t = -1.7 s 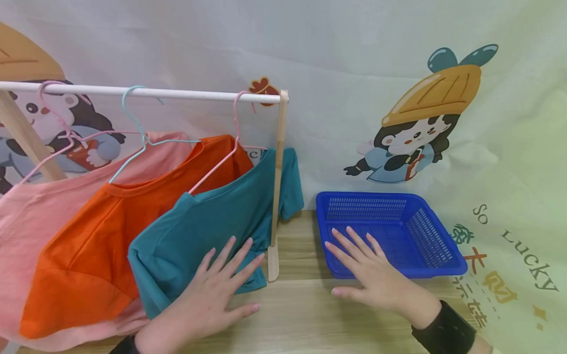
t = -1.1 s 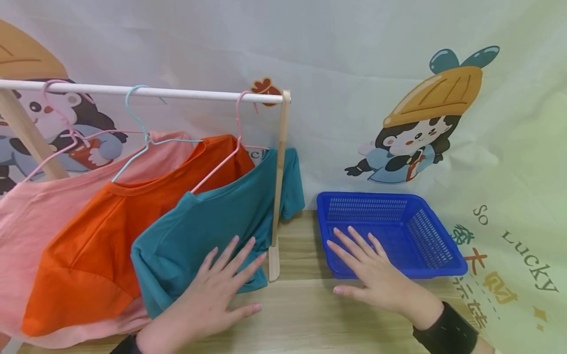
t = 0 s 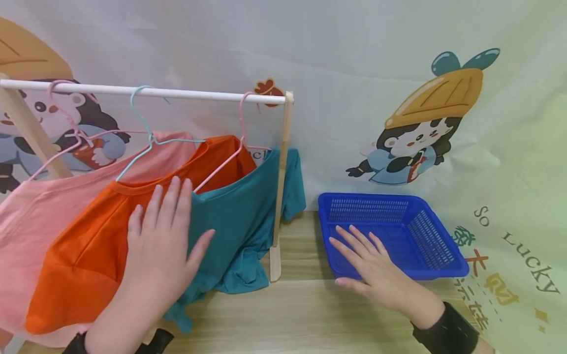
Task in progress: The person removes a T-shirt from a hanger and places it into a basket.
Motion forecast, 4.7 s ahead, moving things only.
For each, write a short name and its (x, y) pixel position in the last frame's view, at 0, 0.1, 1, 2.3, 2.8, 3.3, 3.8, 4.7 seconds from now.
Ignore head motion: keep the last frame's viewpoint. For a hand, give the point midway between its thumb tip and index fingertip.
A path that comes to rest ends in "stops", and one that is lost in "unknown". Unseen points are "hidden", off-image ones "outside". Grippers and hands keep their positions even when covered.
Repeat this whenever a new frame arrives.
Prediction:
teal T-shirt: (226, 226) (226, 226) (220, 227) (201, 228) (192, 248) (181, 263) (184, 270) (234, 277)
pink hanger: (240, 150) (240, 150) (234, 150) (195, 146) (198, 179) (197, 206) (215, 215) (290, 242)
left hand: (204, 207) (190, 203) (169, 204) (118, 213) (107, 237) (98, 255) (113, 253) (196, 250)

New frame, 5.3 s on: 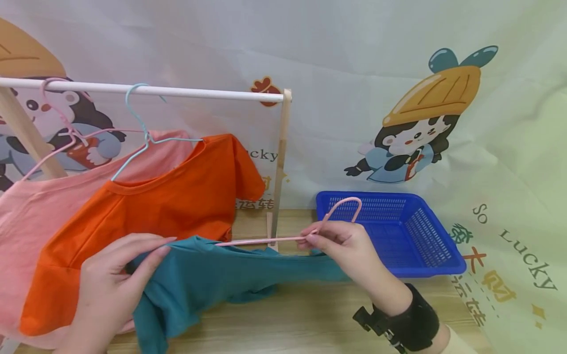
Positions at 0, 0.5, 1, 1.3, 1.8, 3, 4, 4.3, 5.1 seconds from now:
teal T-shirt: (226, 273) (229, 268) (247, 284) (250, 307) (253, 310) (264, 299) (261, 302) (255, 304) (253, 310)
pink hanger: (297, 239) (310, 214) (305, 213) (295, 223) (286, 253) (251, 224) (184, 165) (180, 158) (157, 164)
left hand: (173, 240) (148, 229) (189, 238) (167, 218) (223, 240) (168, 235) (124, 226) (124, 224) unknown
right hand: (296, 232) (328, 213) (329, 211) (319, 218) (297, 239) (337, 235) (319, 243) (291, 257) (280, 276)

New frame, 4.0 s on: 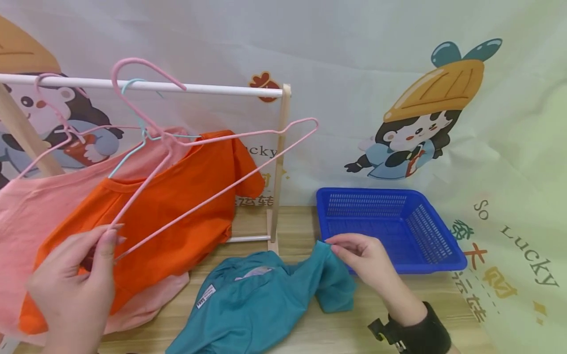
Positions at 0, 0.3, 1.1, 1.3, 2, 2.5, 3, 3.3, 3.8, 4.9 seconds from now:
teal T-shirt: (261, 300) (255, 302) (253, 307) (251, 308) (245, 309) (245, 309) (247, 309) (247, 307) (248, 307) (266, 301)
pink hanger: (182, 162) (177, 155) (155, 161) (149, 163) (202, 150) (217, 147) (230, 158) (234, 160) stops
right hand: (319, 240) (291, 255) (280, 274) (274, 277) (251, 292) (250, 295) (255, 282) (257, 279) (260, 282) (276, 261)

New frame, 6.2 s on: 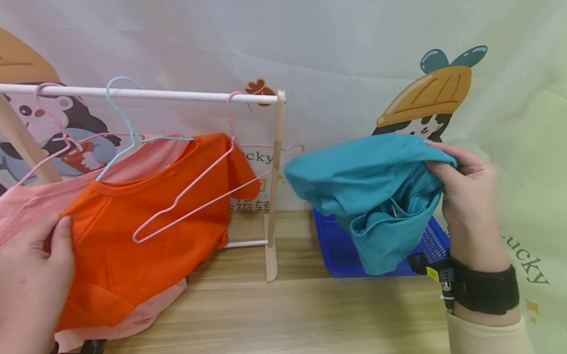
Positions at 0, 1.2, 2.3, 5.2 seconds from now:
teal T-shirt: (372, 192) (366, 235) (357, 237) (377, 231)
orange T-shirt: (142, 228) (145, 234) (134, 222) (152, 283)
light blue hanger: (136, 144) (143, 147) (106, 136) (156, 228)
left hand: (78, 213) (83, 221) (50, 214) (72, 289)
right hand: (413, 148) (377, 212) (362, 218) (350, 219)

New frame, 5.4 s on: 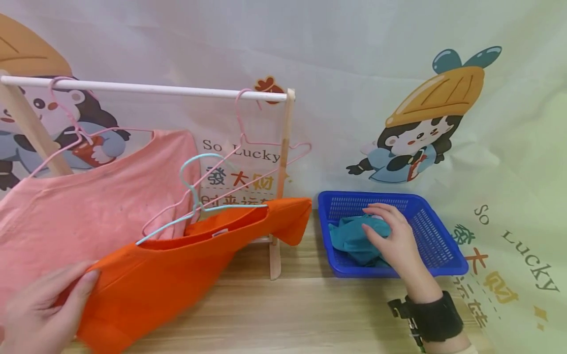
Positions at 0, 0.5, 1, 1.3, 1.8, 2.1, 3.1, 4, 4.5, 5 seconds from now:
orange T-shirt: (177, 270) (228, 266) (248, 273) (250, 279) (235, 269) (231, 263) (237, 277) (250, 293) (251, 290) (254, 290)
light blue hanger: (197, 210) (282, 227) (312, 242) (313, 249) (317, 239) (317, 235) (307, 238) (290, 262) (271, 245) (260, 241)
left hand: (110, 261) (179, 246) (214, 253) (212, 254) (181, 240) (167, 234) (178, 235) (224, 260) (200, 251) (179, 247)
right hand: (351, 215) (317, 218) (302, 238) (306, 243) (322, 236) (330, 232) (317, 237) (296, 252) (312, 250) (327, 246)

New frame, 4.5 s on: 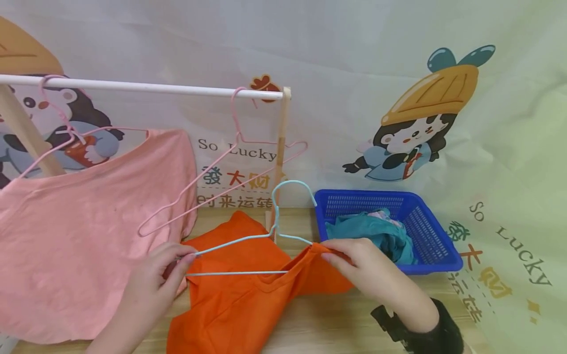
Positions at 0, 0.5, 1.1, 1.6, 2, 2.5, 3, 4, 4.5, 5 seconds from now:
orange T-shirt: (248, 290) (251, 290) (263, 284) (263, 283) (257, 284) (251, 285) (247, 285) (242, 281) stops
light blue hanger: (268, 245) (257, 241) (231, 229) (187, 185) (108, 153) (100, 167) (93, 179) (152, 149) (159, 151) (163, 160)
left hand: (197, 251) (175, 247) (146, 244) (119, 234) (66, 225) unknown
right hand: (309, 249) (324, 245) (343, 234) (330, 232) (308, 239) (306, 244) (292, 248) (225, 314) (230, 298) (239, 292)

